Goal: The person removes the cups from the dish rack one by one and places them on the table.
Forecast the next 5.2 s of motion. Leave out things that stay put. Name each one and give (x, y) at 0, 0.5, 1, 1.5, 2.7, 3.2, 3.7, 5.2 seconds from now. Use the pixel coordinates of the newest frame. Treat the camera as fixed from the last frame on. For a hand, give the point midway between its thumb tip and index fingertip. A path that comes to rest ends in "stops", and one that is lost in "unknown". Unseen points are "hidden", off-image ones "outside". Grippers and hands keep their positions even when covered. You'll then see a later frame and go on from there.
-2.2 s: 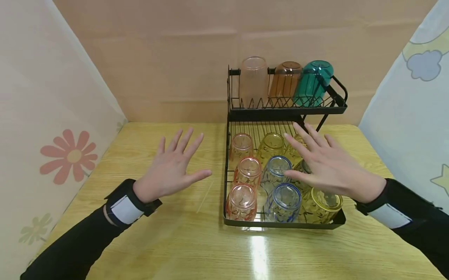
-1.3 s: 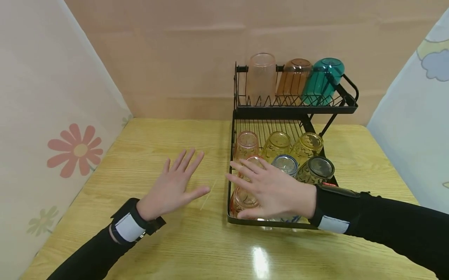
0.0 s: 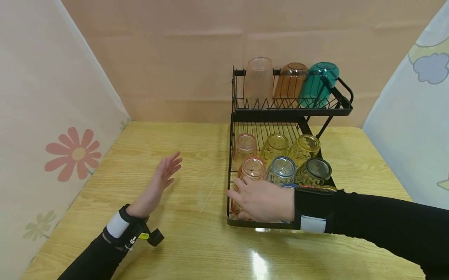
orange-pink transparent cup: (239, 204) (238, 195) (205, 163) (188, 139) (211, 146) (182, 155) (160, 147) (148, 141)
left hand: (174, 155) (156, 147) (147, 140) (163, 131) (198, 138) (173, 140) (157, 134) (143, 128)
right hand: (238, 207) (233, 191) (202, 160) (197, 129) (217, 145) (223, 192) (233, 192) (269, 202)

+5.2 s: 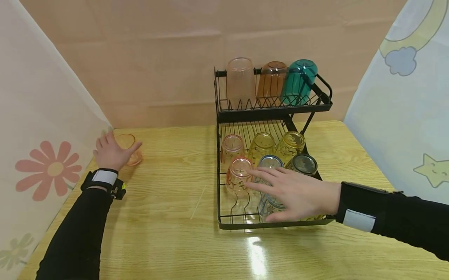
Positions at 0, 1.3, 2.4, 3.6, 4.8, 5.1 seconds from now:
blue transparent cup: (273, 206) (274, 204) (282, 197) (246, 153) (197, 146) (193, 146)
left hand: (124, 135) (197, 135) (243, 163) (219, 141) (185, 140) (181, 138)
right hand: (257, 203) (268, 208) (275, 197) (248, 143) (197, 138) (198, 146)

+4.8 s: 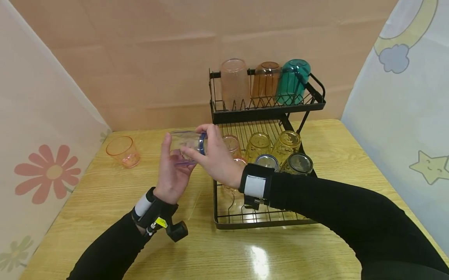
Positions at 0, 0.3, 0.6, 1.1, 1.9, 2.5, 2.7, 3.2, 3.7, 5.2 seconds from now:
blue transparent cup: (188, 147) (185, 147) (177, 153) (165, 159) (150, 151) (151, 150) (151, 150) (147, 151) stops
left hand: (179, 141) (176, 140) (172, 142) (163, 145) (153, 141) (153, 141) (153, 141) (155, 132) (180, 125) (251, 166)
right hand: (191, 139) (192, 147) (207, 169) (249, 189) (297, 182) (313, 182) (314, 182) (311, 185) (308, 189) (298, 197)

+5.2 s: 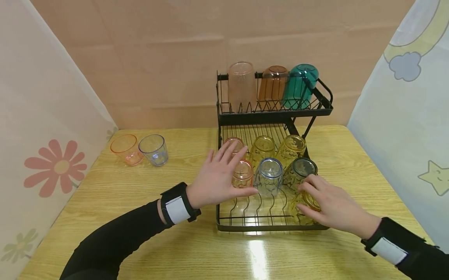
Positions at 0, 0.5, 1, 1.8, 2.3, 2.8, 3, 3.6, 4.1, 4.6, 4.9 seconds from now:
yellow transparent cup: (308, 205) (309, 202) (304, 191) (296, 159) (260, 151) (239, 149) (232, 149) (202, 151) (193, 149) (190, 147) (186, 147)
right hand: (302, 202) (306, 196) (304, 182) (305, 142) (275, 133) (248, 135) (240, 139) (234, 173) (242, 193) (241, 187) (237, 179)

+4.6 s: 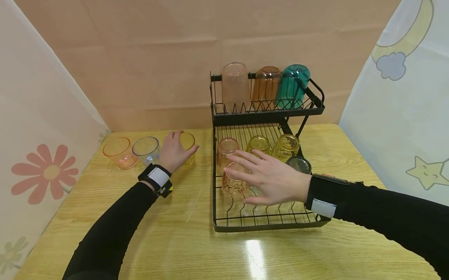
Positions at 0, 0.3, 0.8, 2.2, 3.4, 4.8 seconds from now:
yellow transparent cup: (185, 148) (181, 148) (176, 148) stops
orange-pink transparent cup: (234, 180) (234, 180) (234, 180) (234, 180) (230, 175) (185, 163)
left hand: (192, 139) (187, 139) (182, 139) (192, 138) (206, 158) (152, 153)
right hand: (237, 187) (233, 179) (224, 168) (220, 178) (224, 176) (187, 149)

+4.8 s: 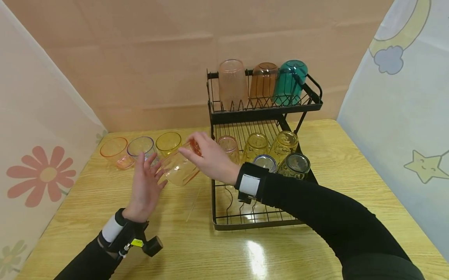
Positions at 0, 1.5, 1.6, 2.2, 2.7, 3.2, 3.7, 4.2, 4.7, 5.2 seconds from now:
orange-pink transparent cup: (182, 163) (180, 145) (183, 146) (190, 142) (194, 141) (197, 144) stops
left hand: (150, 153) (172, 127) (176, 126) (196, 131) (201, 132) (203, 134) (204, 135) (203, 133) (201, 136) (218, 144)
right hand: (185, 148) (197, 153) (202, 160) (230, 192) (250, 185) (255, 181) (258, 180) unknown

